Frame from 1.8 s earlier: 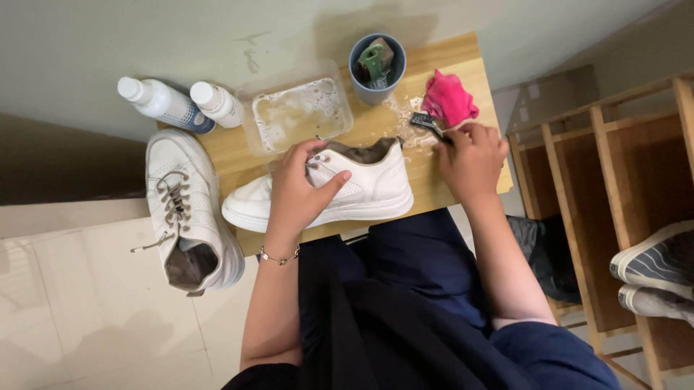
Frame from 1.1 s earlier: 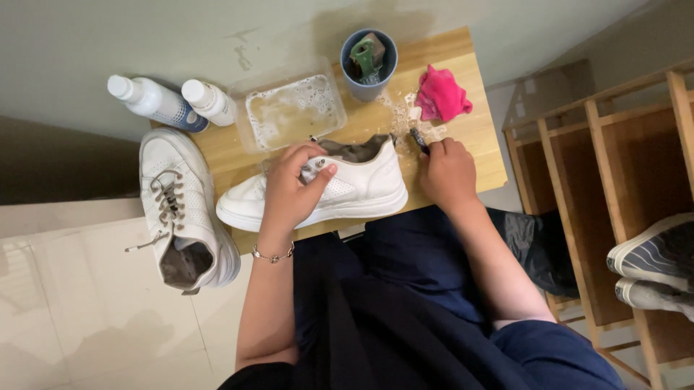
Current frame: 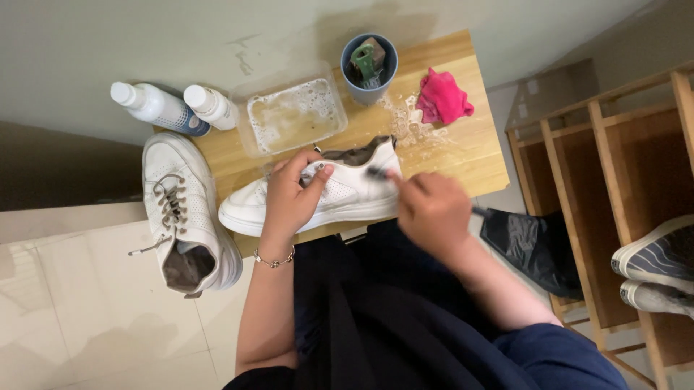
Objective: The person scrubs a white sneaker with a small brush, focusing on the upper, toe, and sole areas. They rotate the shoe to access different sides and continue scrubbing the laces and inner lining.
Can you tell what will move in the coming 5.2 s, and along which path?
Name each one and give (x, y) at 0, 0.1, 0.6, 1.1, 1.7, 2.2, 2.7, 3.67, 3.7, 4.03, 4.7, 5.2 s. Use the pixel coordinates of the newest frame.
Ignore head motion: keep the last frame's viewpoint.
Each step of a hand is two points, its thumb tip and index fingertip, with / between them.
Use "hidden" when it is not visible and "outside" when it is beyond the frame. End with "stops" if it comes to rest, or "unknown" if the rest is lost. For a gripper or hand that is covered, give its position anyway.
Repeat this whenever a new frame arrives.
small black brush: (418, 191) (434, 172) (415, 182) (430, 159) (406, 181) (401, 184) (417, 168) (408, 190) (408, 191) (410, 183) (411, 196) (397, 200)
left hand: (332, 168)/(326, 167) (331, 168)/(324, 165) (329, 165)/(325, 165) (329, 165)/(322, 165) (328, 166)/(324, 168) (328, 165)/(322, 166) (325, 164)/(320, 166) (317, 152)/(316, 155) (317, 152)/(316, 154) (317, 150)/(316, 151) stops
right hand: (403, 187)/(393, 182) (421, 166)/(410, 164) (396, 182)/(378, 180) (400, 155)/(403, 164) (383, 183)/(384, 191) (380, 192)/(379, 194) (397, 174)/(399, 179) (388, 191)/(387, 195) (384, 196)/(381, 200) (384, 181)/(386, 189) (383, 199)/(388, 207) (371, 204)/(371, 213)

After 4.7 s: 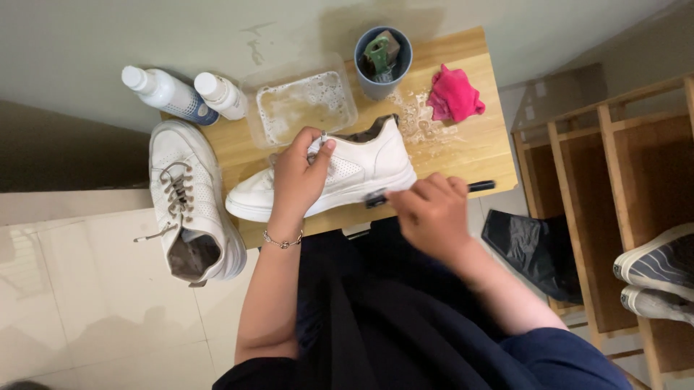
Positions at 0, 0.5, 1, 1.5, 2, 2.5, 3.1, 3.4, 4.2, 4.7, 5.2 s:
small black brush: (423, 193) (409, 197) (397, 194) (394, 188) (405, 174) (393, 161) (377, 179) (373, 174) (370, 176) (367, 193) (448, 162)
left hand: (329, 142)/(329, 141) (326, 140)/(326, 140) (327, 142)/(324, 138) (322, 141)/(323, 136) (317, 142)/(323, 141) (306, 147)/(311, 128) (313, 149)/(315, 143) (313, 150)/(316, 144) (310, 149)/(314, 144) stops
right hand: (394, 195)/(398, 204) (382, 200)/(381, 209) (366, 202)/(367, 207) (368, 195)/(370, 202) (377, 177)/(376, 182) (365, 162)/(365, 165) (354, 180)/(358, 183) (351, 173)/(353, 176) (348, 175)/(349, 177) (345, 196)/(341, 196) (426, 155)/(427, 148)

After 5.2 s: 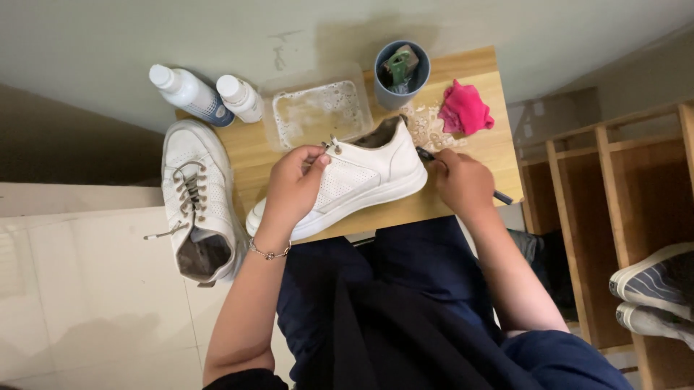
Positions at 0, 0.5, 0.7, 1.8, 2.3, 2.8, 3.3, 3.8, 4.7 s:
small black brush: (457, 173) (422, 195) (443, 182) (382, 187) (371, 183) (384, 163) (374, 167) (381, 178) (413, 175)
right hand: (436, 166)/(436, 159) (407, 190)/(403, 187) (423, 178)/(416, 176) (362, 191)/(352, 188) (345, 189)/(348, 198) (361, 163)/(358, 170) (348, 169)/(346, 174) (356, 184)/(355, 188) (387, 178)/(386, 179)

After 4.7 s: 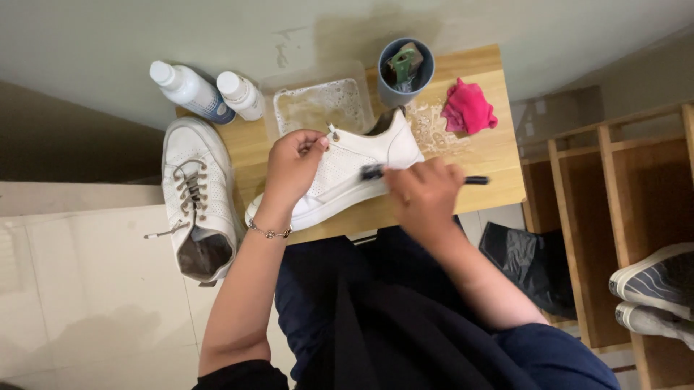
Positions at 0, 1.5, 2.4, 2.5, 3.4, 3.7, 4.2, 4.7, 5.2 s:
small black brush: (418, 175) (386, 177) (402, 193) (404, 197) (442, 188) (426, 184) (444, 171) (447, 151) (432, 161)
left hand: (325, 140)/(326, 136) (328, 150)/(334, 141) (333, 151)/(338, 147) (333, 152)/(339, 148) (328, 147)/(335, 145) (331, 149)/(335, 147) (331, 151)/(332, 147) (333, 150)/(337, 149) (336, 153)/(337, 152)
right hand: (391, 178)/(390, 179) (365, 173)/(364, 173) (381, 190)/(381, 190) (385, 195)/(384, 195) (420, 182)/(423, 179) (405, 178)/(405, 179) (420, 168)/(425, 168) (422, 146)/(424, 144) (408, 162)/(410, 162)

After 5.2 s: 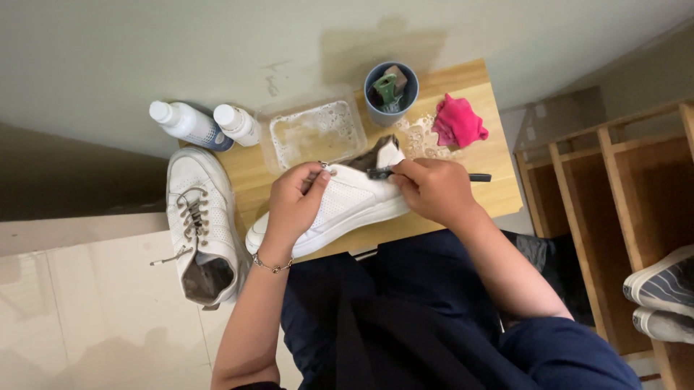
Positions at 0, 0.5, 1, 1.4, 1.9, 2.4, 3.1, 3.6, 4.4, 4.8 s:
white sneaker: (333, 198) (341, 202) (335, 214) (335, 213) (336, 209) stops
small black brush: (422, 175) (458, 195) (460, 201) (450, 210) (433, 225) (433, 216) (428, 218) (422, 219) (418, 223) (414, 225)
left hand: (326, 173)/(327, 172) (357, 204)/(340, 177) (365, 219)/(339, 221) (400, 232)/(393, 221) (386, 229)/(389, 225) (393, 231)/(392, 220) (394, 233)/(391, 214) (388, 211)/(390, 188) (381, 208)/(386, 197) (377, 207)/(384, 195)
right hand: (398, 178)/(400, 177) (441, 189)/(443, 192) (443, 194)/(445, 187) (438, 204)/(438, 198) (410, 228)/(411, 230) (414, 216)/(413, 217) (405, 219)/(408, 220) (411, 218)/(410, 210) (407, 222)/(404, 222) (404, 226)/(400, 225)

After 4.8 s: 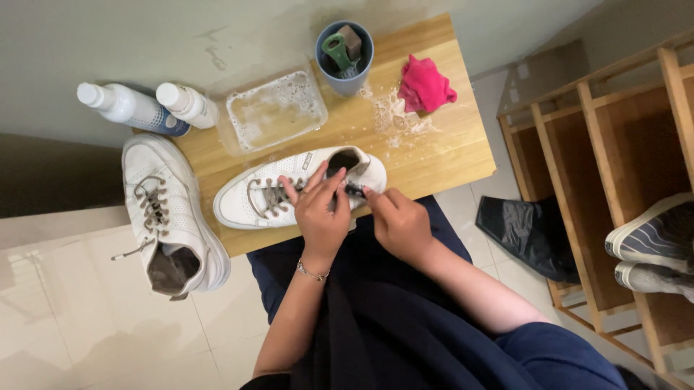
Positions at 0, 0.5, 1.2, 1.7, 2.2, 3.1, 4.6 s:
small black brush: (382, 199) (385, 193) (383, 197) (382, 199) (388, 203) (429, 167) (384, 175)
left hand: (341, 183)/(346, 170) (342, 185)/(347, 171) (341, 184)/(346, 171) (340, 184)/(340, 167) (339, 184)/(337, 166) (364, 171)/(362, 163) (346, 169)/(347, 171)
right hand: (371, 201)/(367, 200) (376, 195)/(371, 195) (372, 199)/(367, 197) (371, 200)/(369, 198) (382, 200)/(377, 200) (413, 159)/(410, 152) (373, 170)/(372, 164)

